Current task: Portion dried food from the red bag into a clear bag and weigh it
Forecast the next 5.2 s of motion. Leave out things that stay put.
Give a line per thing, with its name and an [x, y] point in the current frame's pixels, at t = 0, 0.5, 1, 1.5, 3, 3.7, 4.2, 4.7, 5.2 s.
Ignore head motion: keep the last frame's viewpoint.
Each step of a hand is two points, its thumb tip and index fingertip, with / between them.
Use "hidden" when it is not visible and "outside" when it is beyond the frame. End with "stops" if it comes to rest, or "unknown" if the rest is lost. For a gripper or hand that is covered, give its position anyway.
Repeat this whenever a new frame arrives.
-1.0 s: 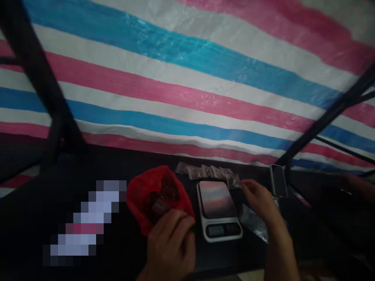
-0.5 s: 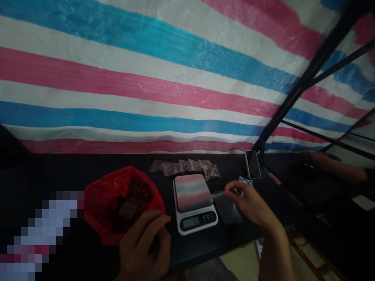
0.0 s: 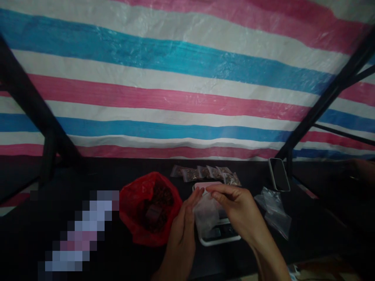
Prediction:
small clear zip bag: [207, 212] [199, 218] [174, 232] [158, 251] hidden [150, 242] [135, 231] [142, 219] [158, 215]
small clear plastic scoop cup: [153, 213] [153, 213] [153, 213] [153, 213] [161, 210] [180, 205] [176, 212] [169, 207] [163, 205]
left hand: [191, 205]/[199, 192] [191, 207]/[197, 192] [173, 211]/[184, 226] [156, 236]/[172, 258] unknown
right hand: [208, 191]/[202, 191] [199, 199]/[202, 197] [182, 209]/[170, 212] [169, 237]/[164, 240] [163, 208]/[161, 207] [182, 211]/[175, 203] [172, 221]/[169, 220] [174, 205]/[168, 207] [168, 209]/[163, 202]

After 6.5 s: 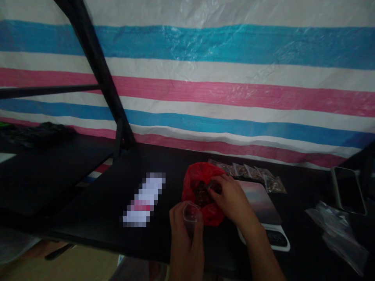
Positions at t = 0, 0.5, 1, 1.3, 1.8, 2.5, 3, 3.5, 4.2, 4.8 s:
small clear zip bag: [190, 216] [171, 212] [169, 203] [189, 201] [198, 200] [176, 200] [176, 196] [170, 196] [166, 192] [172, 189]
red plastic bag of dried food: [203, 193] [203, 193] [203, 193] [203, 193] [203, 193] [203, 192] [198, 189] [199, 187] [195, 187] [200, 193]
small clear plastic scoop cup: [210, 188] [202, 194] [202, 195] [210, 189] [204, 190] [214, 182] [209, 182] [201, 185] [199, 187] [202, 197]
left hand: [197, 210]/[191, 204] [176, 202]/[179, 203] [172, 194]/[180, 197] [199, 192]/[190, 189] [204, 201]/[195, 188] [191, 192]/[179, 192] [189, 195]/[180, 191] [184, 191]/[176, 191] [183, 193]/[174, 195] [187, 189]/[180, 185]
right hand: [211, 188]/[209, 180] [203, 198]/[201, 191] [200, 199]/[194, 198] [212, 187]/[206, 186] [208, 199]/[203, 186] [212, 182]/[212, 174] [210, 185]/[211, 177] [201, 186]/[200, 178] [198, 192]/[196, 183] [200, 202]/[194, 197]

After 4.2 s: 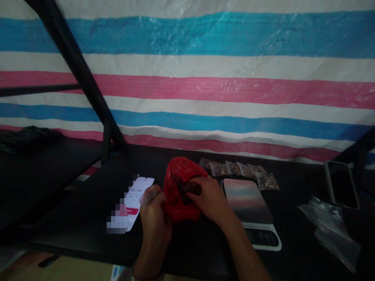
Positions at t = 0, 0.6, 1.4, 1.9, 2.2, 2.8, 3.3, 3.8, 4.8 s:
small clear zip bag: [150, 197] [157, 193] [172, 199] [164, 195] [157, 197] [150, 195] [144, 195] [172, 190] [171, 190]
red plastic bag of dried food: [184, 189] [187, 195] [184, 199] [184, 199] [184, 199] [182, 195] [187, 198] [195, 186] [191, 192]
small clear plastic scoop cup: [189, 188] [191, 199] [175, 189] [177, 179] [182, 191] [180, 196] [214, 190] [206, 185] [198, 194]
left hand: [169, 196]/[159, 199] [173, 192]/[165, 188] [183, 197]/[180, 189] [175, 187]/[174, 188] [170, 192]/[162, 193] [166, 192]/[159, 191] [163, 190]/[147, 188] [178, 193]/[175, 184] [177, 188]/[174, 184]
right hand: [188, 193]/[186, 184] [188, 204]/[182, 199] [181, 196]/[175, 182] [183, 188]/[178, 179] [186, 198]/[180, 192] [181, 195]/[180, 193] [209, 193]/[208, 190] [203, 185]/[201, 182] [202, 199]/[195, 195]

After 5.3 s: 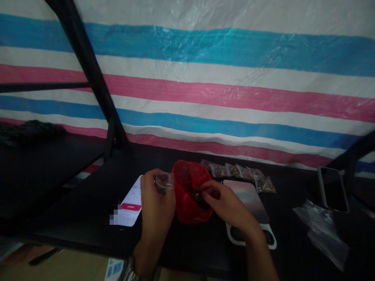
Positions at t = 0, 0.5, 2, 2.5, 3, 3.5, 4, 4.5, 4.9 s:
small clear zip bag: [163, 183] [188, 191] [186, 189] [183, 194] [183, 192] [169, 194] [172, 188] [177, 185] [183, 209]
small clear plastic scoop cup: [200, 195] [202, 180] [202, 187] [209, 186] [201, 204] [193, 192] [196, 192] [197, 186] [197, 191]
left hand: [173, 176]/[166, 175] [192, 191]/[191, 184] [192, 186]/[192, 180] [189, 191]/[190, 191] [189, 189]/[189, 187] [180, 185]/[179, 188] [181, 182]/[179, 179] [183, 186]/[182, 175] [186, 194]/[184, 185]
right hand: [202, 193]/[197, 192] [206, 180]/[204, 174] [203, 190]/[199, 185] [210, 186]/[208, 181] [205, 209]/[196, 205] [196, 193]/[193, 190] [195, 193]/[192, 190] [201, 185]/[199, 183] [191, 187]/[185, 183]

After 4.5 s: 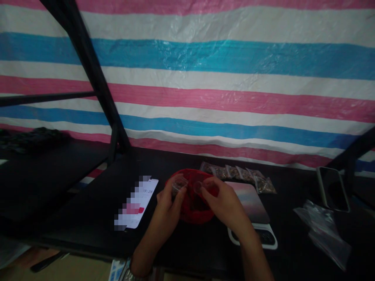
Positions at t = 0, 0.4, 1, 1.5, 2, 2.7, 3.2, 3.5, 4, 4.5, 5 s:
small clear zip bag: [179, 187] [185, 210] [245, 201] [248, 203] [248, 203] [248, 203] [246, 201] [241, 192] [181, 174] [173, 181] [178, 183]
red plastic bag of dried food: [192, 195] [192, 195] [193, 194] [190, 192] [188, 187] [189, 187] [189, 187] [189, 187] [189, 187] [183, 189] [185, 189]
small clear plastic scoop cup: [199, 187] [199, 192] [199, 199] stops
left hand: [184, 187]/[183, 178] [188, 195]/[186, 187] [179, 191]/[168, 185] [166, 191]/[168, 184] [171, 197]/[181, 185] [208, 246]/[224, 253] [219, 250]/[227, 252] [226, 209]/[210, 185] [178, 177]/[171, 168] [164, 184]/[160, 175] [166, 187]/[165, 178]
right hand: [202, 186]/[200, 184] [192, 188]/[186, 184] [251, 183]/[248, 187] [220, 187]/[213, 179] [212, 197]/[196, 179] [260, 185]/[253, 182] [254, 186]/[250, 189] [257, 179]/[253, 185] [197, 174]/[194, 175] [188, 181]/[185, 184] [195, 180]/[191, 179]

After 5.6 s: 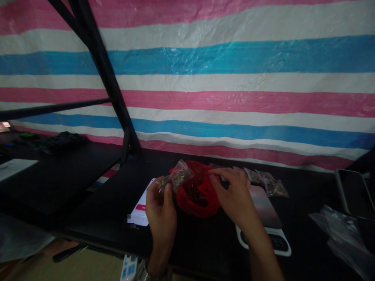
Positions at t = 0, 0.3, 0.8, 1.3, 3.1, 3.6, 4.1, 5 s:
small clear zip bag: [176, 176] [180, 177] [183, 178] [178, 178] [260, 202] [260, 202] [256, 203] [197, 215]
left hand: [170, 182]/[165, 179] [177, 181]/[170, 179] [178, 180]/[172, 178] [170, 180]/[165, 179] [244, 268]/outside unknown
right hand: [210, 176]/[205, 174] [210, 180]/[206, 177] [214, 189]/[210, 184] [211, 188]/[208, 188] [291, 179]/[277, 182] [272, 180]/[265, 185] [263, 187]/[262, 184] [204, 189]/[201, 189]

